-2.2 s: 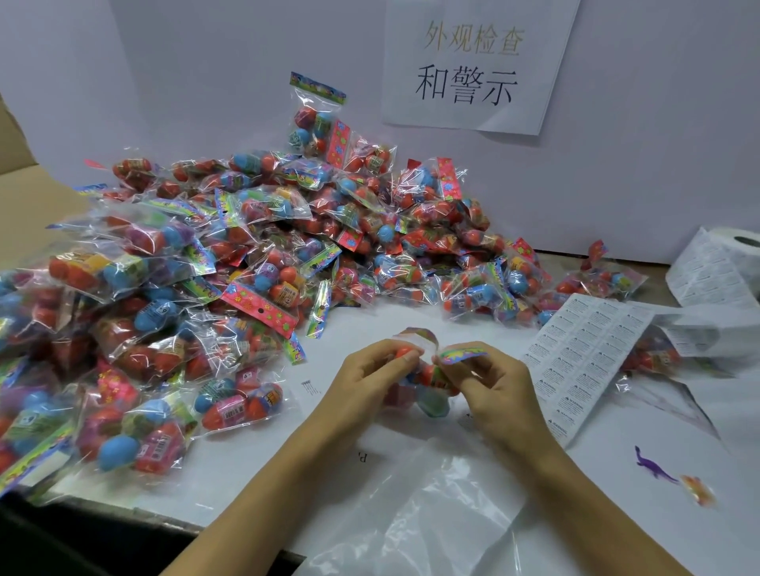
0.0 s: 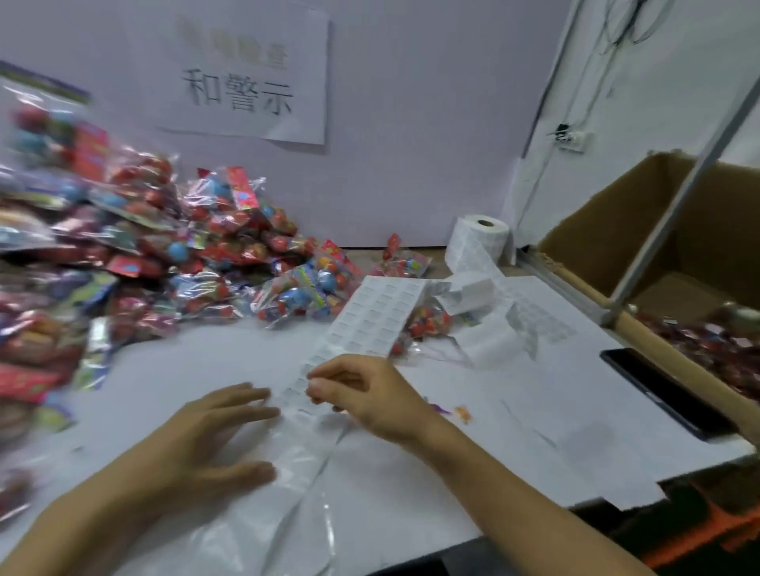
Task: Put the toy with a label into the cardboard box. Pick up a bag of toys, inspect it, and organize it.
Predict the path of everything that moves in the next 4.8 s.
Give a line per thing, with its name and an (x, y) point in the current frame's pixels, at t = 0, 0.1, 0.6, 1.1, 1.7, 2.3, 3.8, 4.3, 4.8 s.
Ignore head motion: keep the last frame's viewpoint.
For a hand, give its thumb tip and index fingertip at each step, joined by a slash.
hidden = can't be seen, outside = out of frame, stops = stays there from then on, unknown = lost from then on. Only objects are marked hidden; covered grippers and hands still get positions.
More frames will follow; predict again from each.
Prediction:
toy egg bag with red header: (26, 354) (26, 354) (26, 354) (18, 345) (130, 343) (182, 418) (246, 394) (249, 394) (240, 390)

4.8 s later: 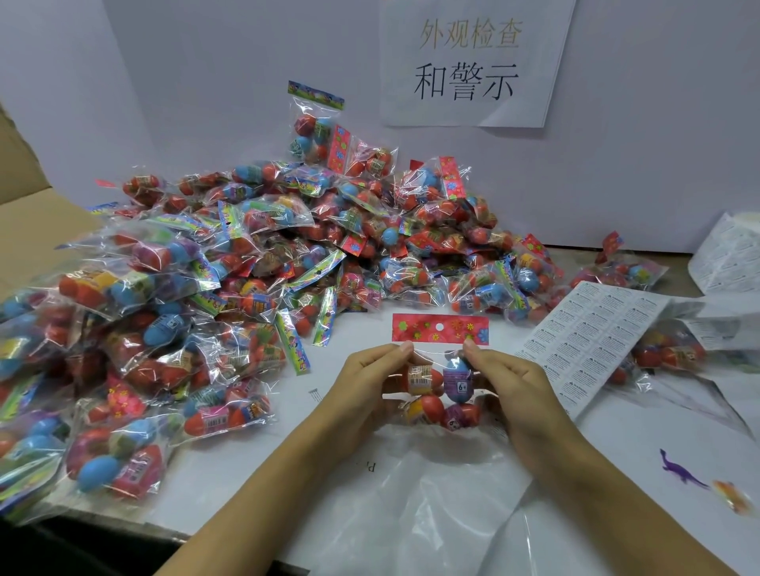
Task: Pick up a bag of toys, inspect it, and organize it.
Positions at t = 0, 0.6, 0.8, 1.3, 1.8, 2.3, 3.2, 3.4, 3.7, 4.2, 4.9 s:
toy egg bag with red header: (441, 379) (444, 363) (439, 358) (439, 358) (437, 349) (452, 338) (423, 330) (411, 330) (435, 345) (441, 349) (439, 338)
left hand: (415, 341)/(433, 365) (433, 365)/(434, 358) (425, 356)/(426, 352) (426, 356)/(425, 351) (427, 351)/(432, 344) (423, 355)/(423, 339) (424, 354)/(424, 335) (414, 340)/(414, 334) (420, 357)/(432, 351) (425, 353)/(438, 354) (438, 377)/(431, 362)
right hand: (463, 340)/(439, 358) (466, 348)/(451, 344) (456, 360)/(449, 345) (459, 359)/(450, 341) (438, 377)/(441, 343) (478, 351)/(456, 328) (447, 380)/(437, 354) (445, 388)/(430, 366) (460, 353)/(467, 329) (466, 353)/(459, 341) (439, 384)/(447, 340)

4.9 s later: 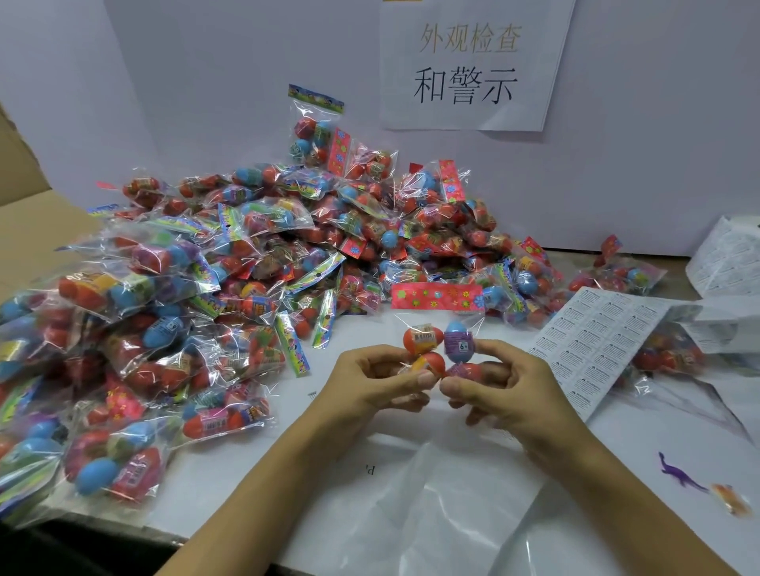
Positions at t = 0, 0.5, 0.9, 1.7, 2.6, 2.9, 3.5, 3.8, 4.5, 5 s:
toy egg bag with red header: (438, 341) (434, 331) (431, 326) (433, 317) (445, 320) (462, 317) (442, 327) (442, 318) (442, 315) (440, 332)
left hand: (437, 380)/(430, 365) (410, 357)/(429, 348) (400, 356)/(425, 343) (405, 338)/(427, 332) (418, 361)/(432, 343) (420, 362)/(426, 346) (442, 378)/(435, 368) (427, 360)/(434, 355) (414, 343)/(430, 348) (434, 378)/(425, 351)
right hand: (438, 386)/(447, 343) (472, 364)/(450, 350) (479, 349)/(452, 343) (473, 343)/(447, 338) (429, 388)/(445, 340) (462, 365)/(461, 335) (439, 359)/(440, 338) (456, 354)/(439, 350) (481, 341)/(444, 335) (450, 369)/(448, 338)

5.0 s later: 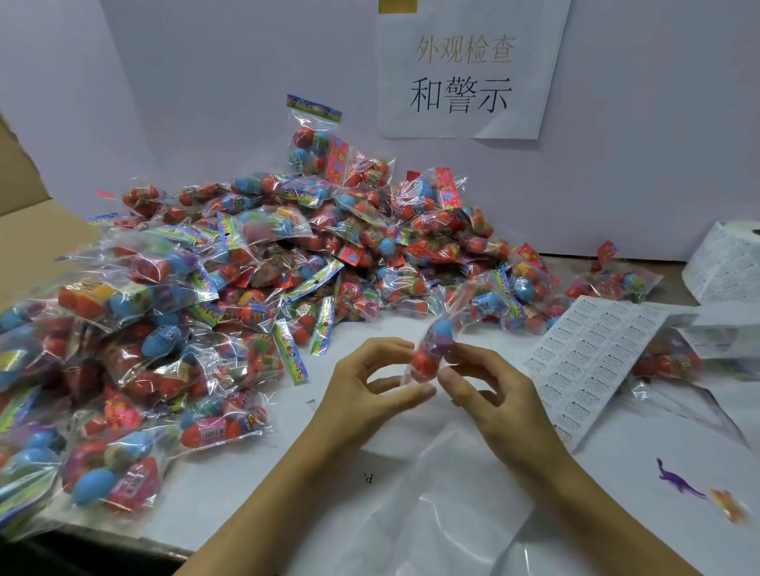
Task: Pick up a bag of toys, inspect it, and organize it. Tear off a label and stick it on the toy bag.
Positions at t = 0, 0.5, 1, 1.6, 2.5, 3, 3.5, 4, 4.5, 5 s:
toy egg bag with red header: (437, 340) (452, 347) (394, 356) (377, 360) stops
long white label sheet strip: (581, 368) (581, 368) (581, 368) (581, 368) (578, 368) (580, 369) (581, 374) (556, 356) (565, 368) (567, 366)
left hand: (431, 385)/(422, 358) (415, 357)/(406, 336) (390, 353)/(373, 337) (478, 445)/(445, 427) (460, 452)/(446, 410) (460, 450)/(457, 435) (465, 434)/(452, 426) (442, 406)/(456, 409) (439, 414)/(449, 422) (444, 402)/(447, 422)
right hand: (447, 376)/(445, 344) (456, 373)/(457, 346) (486, 357)/(478, 330) (485, 350)/(474, 334) (469, 420)/(434, 380) (465, 399)/(438, 367) (463, 415)/(436, 379) (444, 403)/(449, 386) (446, 409)/(440, 404) (450, 408)/(448, 410)

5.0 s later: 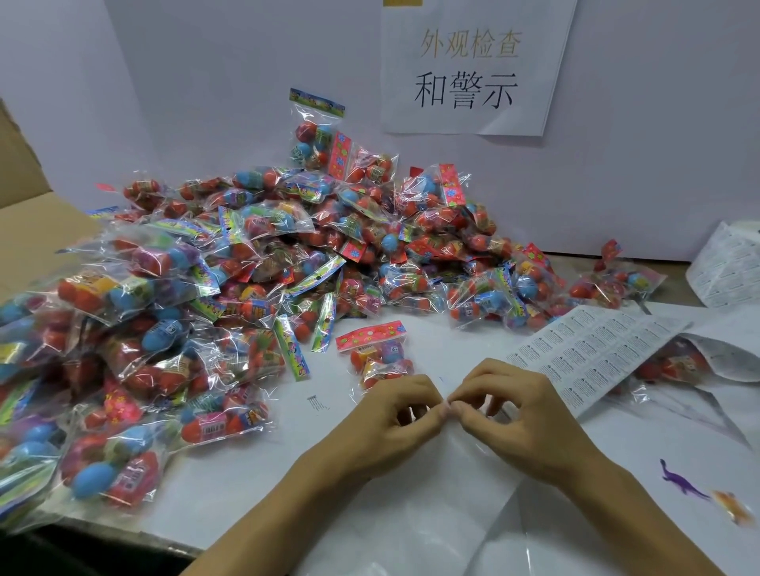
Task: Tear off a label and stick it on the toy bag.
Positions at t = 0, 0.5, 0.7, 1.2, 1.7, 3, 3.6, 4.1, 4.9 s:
toy egg bag with red header: (378, 356) (378, 356) (378, 356) (378, 356) (378, 356) (388, 356) (450, 355) (434, 380) (437, 356)
long white label sheet strip: (572, 365) (570, 365) (575, 363) (573, 363) (593, 345) (586, 368) stops
small white sticker label: hidden hidden hidden hidden (523, 346) (488, 303) (530, 305) (516, 298) (541, 296)
left hand: (446, 400)/(449, 420) (449, 404)/(442, 418) (449, 404)/(439, 421) (449, 405)/(434, 427) (447, 412)/(445, 393) (399, 382)/(391, 340) (458, 406)/(438, 334) (428, 371)/(423, 369) (439, 394)/(441, 364)
right hand: (452, 406)/(451, 408) (455, 403)/(452, 409) (459, 400)/(460, 410) (454, 400)/(465, 412) (503, 352)/(512, 371) (445, 381)/(483, 317) (465, 365)/(514, 309) (443, 382)/(497, 307) (490, 340)/(524, 308)

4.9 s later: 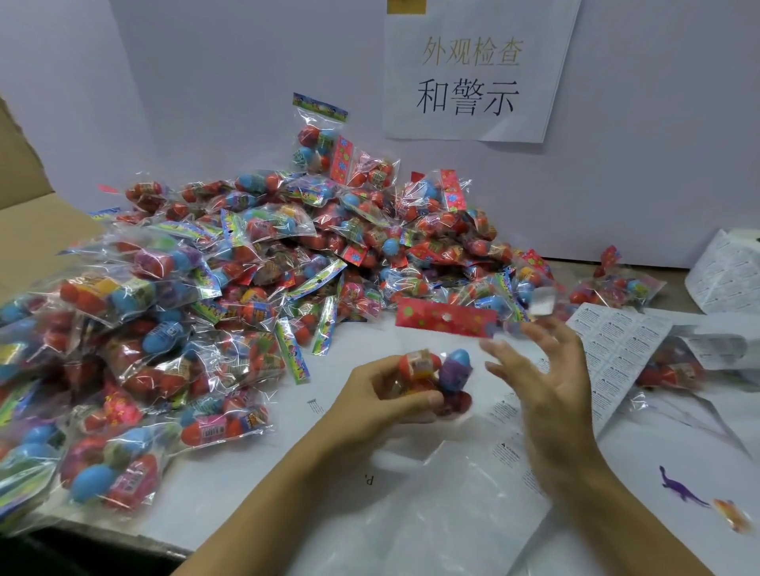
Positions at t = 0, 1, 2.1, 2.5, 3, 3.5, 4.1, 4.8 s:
toy egg bag with red header: (438, 361) (420, 350) (418, 346) (420, 348) (414, 347) (418, 347) (428, 352) hidden
small white sticker label: (541, 302) (446, 388) (440, 385) (437, 388) (433, 384) (435, 387) (446, 396) hidden
left hand: (439, 399)/(442, 369) (426, 370)/(423, 345) (434, 387)/(422, 339) (437, 389)/(424, 342) (425, 376)/(421, 343) (428, 390)/(423, 344) (429, 394)/(432, 352) unknown
right hand: (490, 345)/(525, 314) (457, 387)/(463, 395) (462, 368)/(471, 384) (451, 379)/(457, 385) (443, 393)/(449, 380) (454, 383)/(451, 384) (461, 363)/(457, 371) unknown

